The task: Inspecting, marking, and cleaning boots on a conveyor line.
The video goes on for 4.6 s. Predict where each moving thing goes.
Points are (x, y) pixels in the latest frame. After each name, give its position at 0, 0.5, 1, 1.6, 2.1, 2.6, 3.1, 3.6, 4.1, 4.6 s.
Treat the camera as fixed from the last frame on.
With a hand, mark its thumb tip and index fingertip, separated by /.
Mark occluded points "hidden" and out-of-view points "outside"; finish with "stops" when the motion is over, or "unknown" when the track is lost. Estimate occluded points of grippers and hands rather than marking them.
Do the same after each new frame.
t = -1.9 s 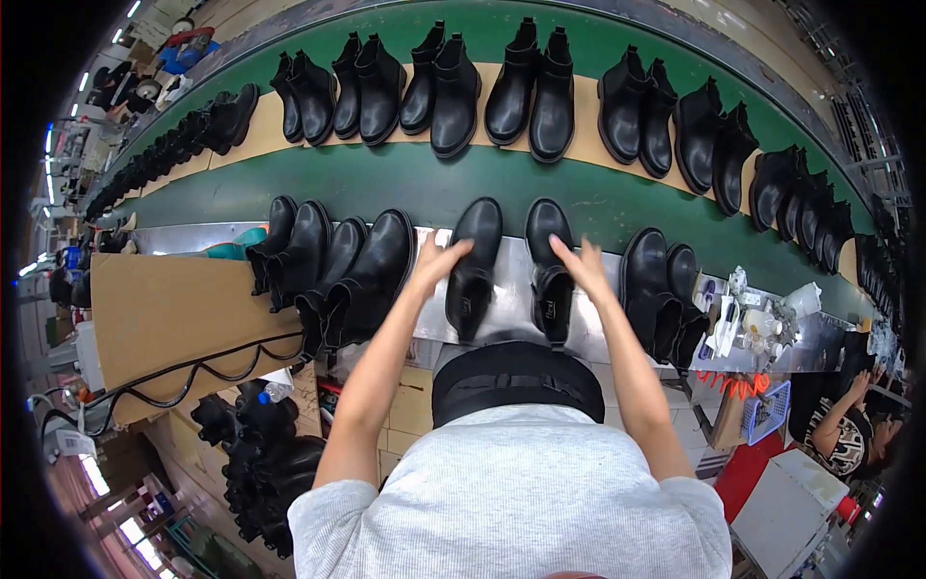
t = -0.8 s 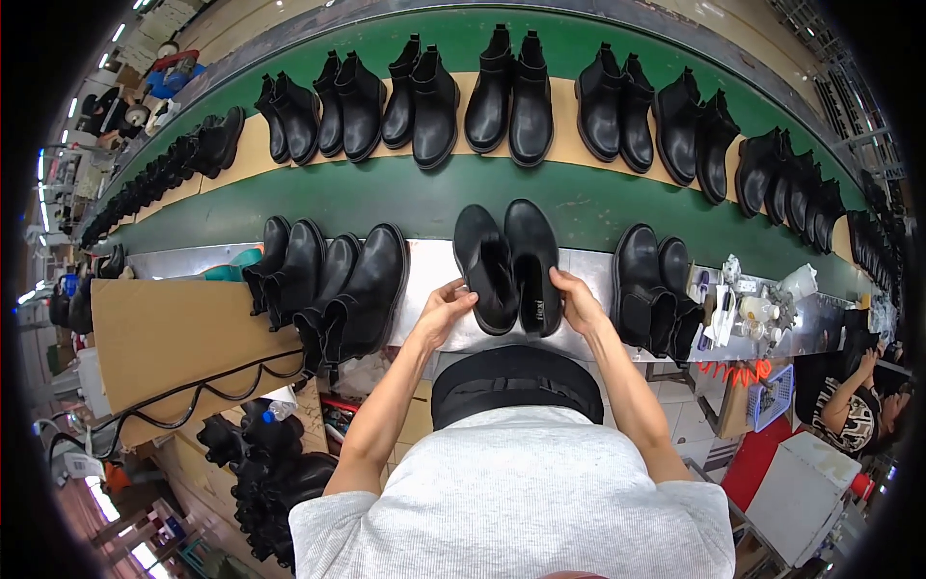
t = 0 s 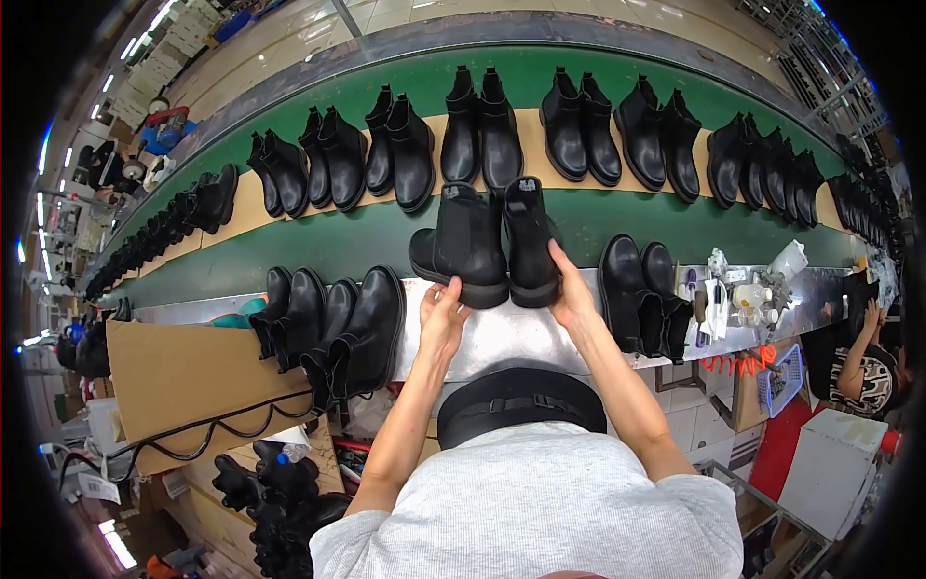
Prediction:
black ankle boot: (463, 249) (457, 309) (442, 300) (436, 293) (210, 170) (230, 181) hidden hidden hidden hidden
black ankle boot: (531, 243) (572, 273) (530, 282) (485, 291) (246, 164) (247, 179) hidden hidden hidden hidden
black ankle boot: (288, 174) (288, 174) (288, 174) (288, 174) (288, 174) (288, 174) (280, 182) (391, 203) (439, 308) (504, 300)
black ankle boot: (265, 174) (265, 174) (265, 174) (265, 174) (265, 174) (265, 174) (318, 174) (417, 182) (489, 308) (522, 253)
left hand: (456, 283)/(451, 279) (441, 311)/(462, 307) (425, 308)/(445, 304) (468, 325)/(453, 323) (226, 191)/(220, 198) (229, 196)/(226, 193) (261, 163)/(252, 163) (365, 252)/(368, 247) (398, 290)/(412, 305) (413, 262)/(456, 271)
right hand: (558, 245)/(539, 249) (580, 295)/(560, 295) (544, 295)/(534, 288) (499, 321)/(498, 303) (533, 317)/(542, 283) (517, 296)/(520, 259) (518, 347)/(543, 300) (499, 269)/(507, 243) (511, 298)/(513, 305) (541, 286)/(514, 297)

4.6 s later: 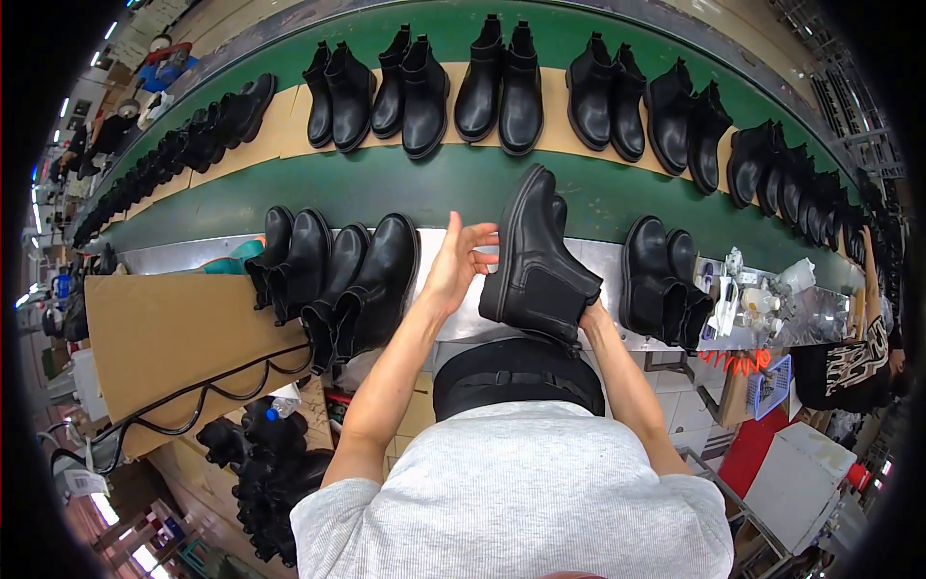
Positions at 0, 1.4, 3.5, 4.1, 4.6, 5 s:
black ankle boot: (535, 263) (466, 252) (487, 285) stops
black ankle boot: (556, 217) (567, 247) (571, 305) (586, 247) stops
purple-capped marking pen: (706, 276) (706, 276) (706, 276) (706, 276) (727, 282) (651, 271)
left hand: (449, 214)/(490, 228) (458, 234)/(477, 226) (574, 306)/(579, 271) (568, 198)/(556, 202) (584, 221)/(561, 236) (584, 239)/(565, 246)
right hand: (575, 255)/(543, 261) (596, 245)/(568, 237) (598, 296)/(574, 301) (701, 302)/(701, 299) (698, 276)/(702, 267) (624, 254)/(631, 241)

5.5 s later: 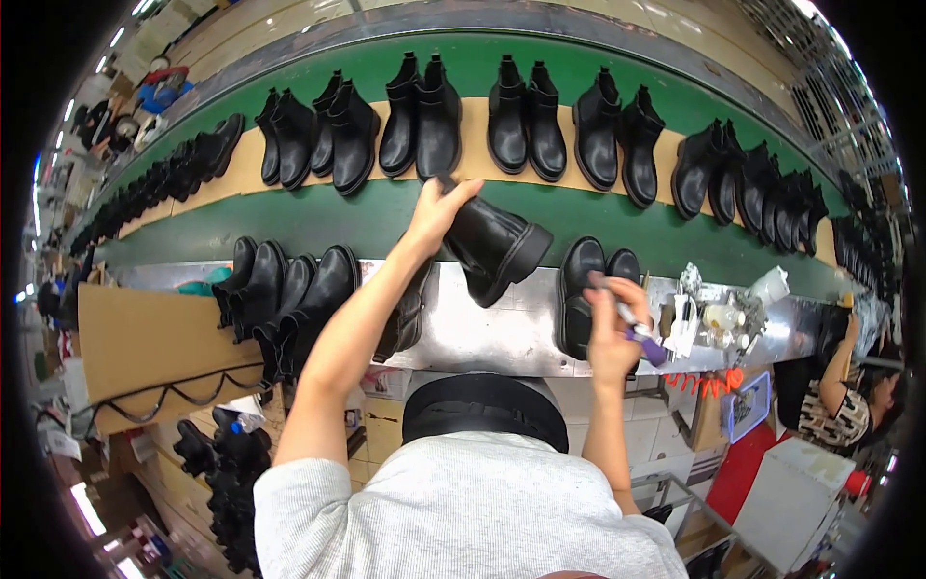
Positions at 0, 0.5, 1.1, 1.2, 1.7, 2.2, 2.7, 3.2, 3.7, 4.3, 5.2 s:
black ankle boot: (407, 311) (407, 311) (407, 311) (407, 311) (410, 294) (437, 295) (579, 525) hidden hidden hidden hidden
black ankle boot: (492, 243) (513, 241) (522, 257) (510, 277) (501, 275) (495, 296) (631, 518) hidden hidden hidden hidden
black ankle boot: (294, 139) (294, 139) (294, 139) (294, 139) (294, 139) (294, 139) (294, 139) (294, 139) (294, 139) (286, 147) (360, 239)
black ankle boot: (271, 139) (271, 139) (271, 139) (271, 139) (271, 139) (271, 139) (271, 139) (271, 139) (271, 139) (273, 155) (424, 248)
purple-capped marking pen: (632, 324) (681, 314) (665, 300) (665, 300) (665, 300) hidden hidden hidden hidden hidden hidden
left hand: (482, 186)/(470, 196) (557, 194)/(540, 191) (511, 346)/(515, 334) (492, 367)/(503, 348) (405, 284)/(406, 295) (422, 291)/(435, 314) (498, 444)/(515, 421) (530, 484)/(533, 468) (440, 292)/(435, 278) (266, 119)/(261, 113) (388, 288)/(383, 286)
right hand: (606, 293)/(614, 287) (672, 332)/(680, 328) (656, 332)/(666, 324) (661, 327)/(671, 320) (459, 342)/(485, 320) (459, 329)/(463, 324) (589, 569)/(591, 567) (650, 565)/(659, 559) (604, 483)/(614, 469) (511, 374)/(535, 324) (451, 281)/(455, 258)

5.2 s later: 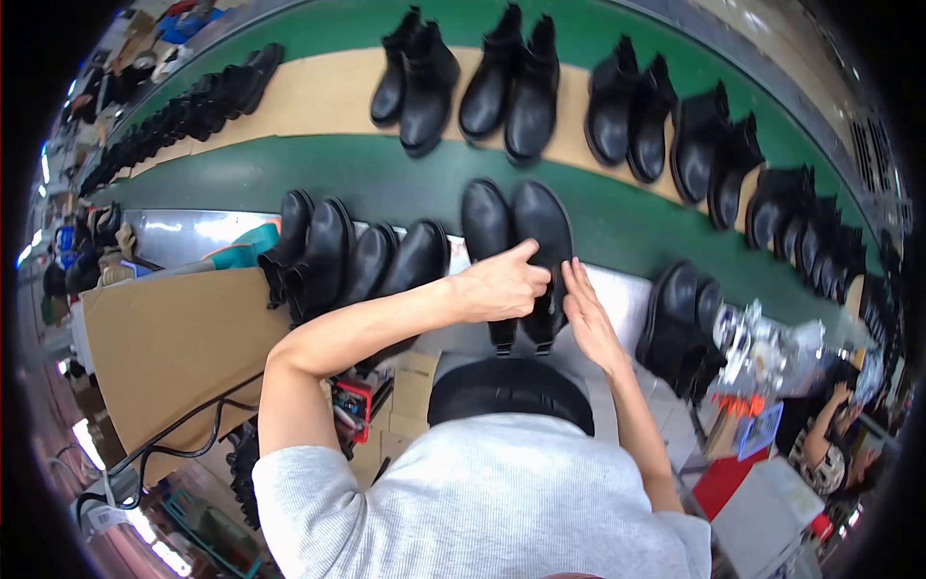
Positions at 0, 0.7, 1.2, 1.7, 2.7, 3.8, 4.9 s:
black ankle boot: (488, 239) (549, 291) (510, 280) (521, 278) (546, 289) (580, 257) (671, 341)
black ankle boot: (543, 249) (567, 241) (560, 283) (611, 291) (615, 285) (625, 288) (604, 310)
left hand: (512, 299)/(507, 295) (477, 261)/(508, 271) (528, 277)/(555, 281) (517, 287)/(535, 278) (496, 263)/(509, 238) (547, 276)/(547, 234) (616, 344)/(626, 306)
right hand: (575, 299)/(576, 269) (590, 297)/(563, 297) (619, 280)/(591, 272) (635, 280)/(603, 280) (646, 280)/(650, 266) (643, 287)/(622, 273) (741, 373)/(741, 371)

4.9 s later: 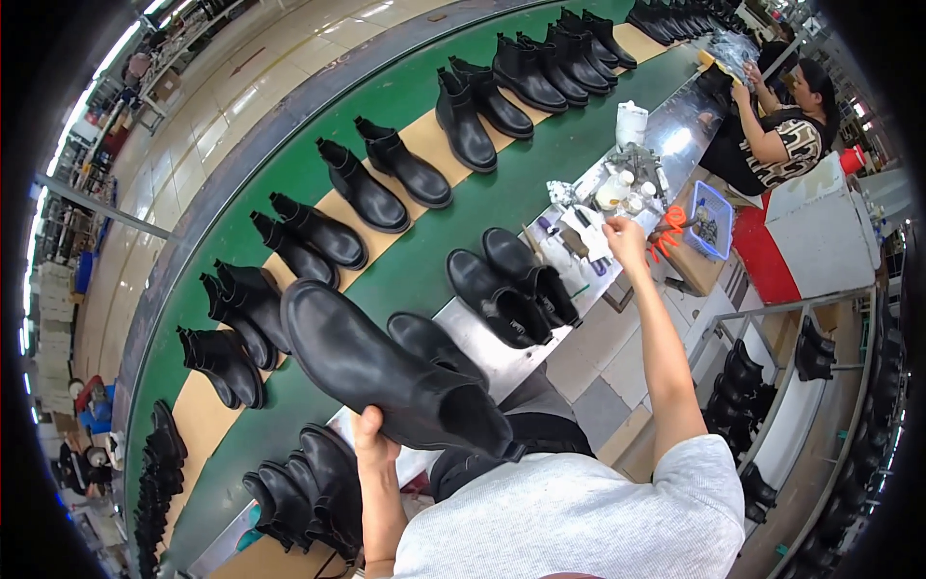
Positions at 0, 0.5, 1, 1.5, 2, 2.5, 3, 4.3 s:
black ankle boot: (388, 369) (504, 309) (424, 335) (362, 348) (358, 427) (390, 410) (398, 433) (398, 433)
left hand: (366, 415)/(376, 373) (493, 348)/(459, 339) (377, 359)/(391, 342) (362, 334)/(390, 297) (343, 428)/(346, 398) (398, 445)/(407, 429) (532, 541)/(537, 538) (515, 524)/(516, 519)
right hand: (601, 228)/(603, 225) (582, 230)/(581, 224) (604, 289)/(604, 285) (568, 427)/(570, 422) (604, 284)/(602, 276) (574, 377)/(568, 371) (488, 478)/(476, 471) (413, 503)/(413, 505)

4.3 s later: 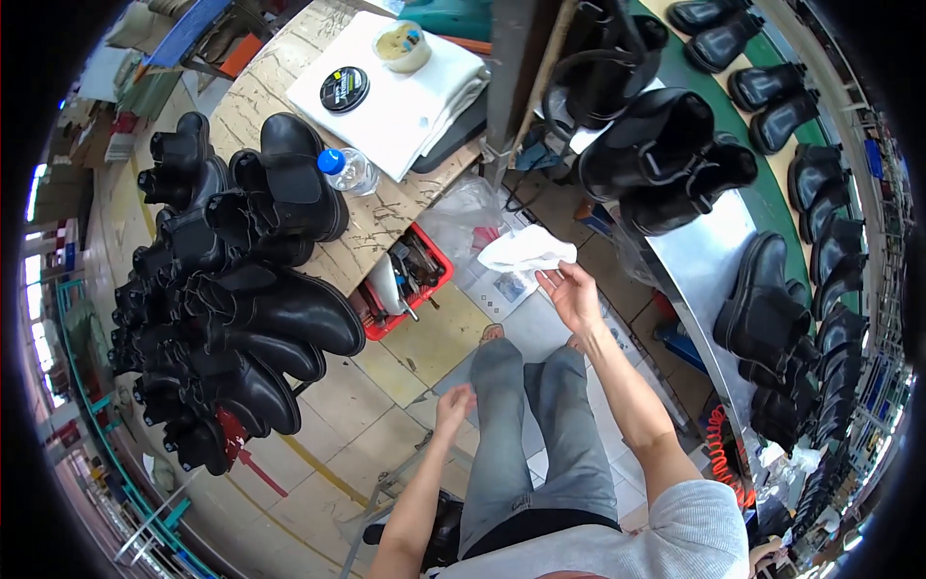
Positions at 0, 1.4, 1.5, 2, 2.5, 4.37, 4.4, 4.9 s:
white cloth: (525, 250) (468, 227) hidden hidden hidden hidden hidden (473, 245)
clear plastic bag: (463, 217) (444, 224) (436, 227) (430, 231) (440, 225) (444, 225) (444, 224) (463, 232)
left hand: (466, 392)/(468, 388) (461, 276)/(462, 260) (464, 282)/(466, 271) (463, 296)/(457, 292) (465, 294)/(456, 290) (460, 300)/(455, 296) (459, 300)/(454, 295) (475, 293)/(469, 277)
right hand: (563, 263)/(557, 262) (484, 252)/(470, 241) (448, 256)/(446, 254) (447, 247)/(442, 239) (438, 232)/(438, 228) (450, 244)/(454, 241) (449, 244)/(453, 240) (491, 284)/(499, 300)

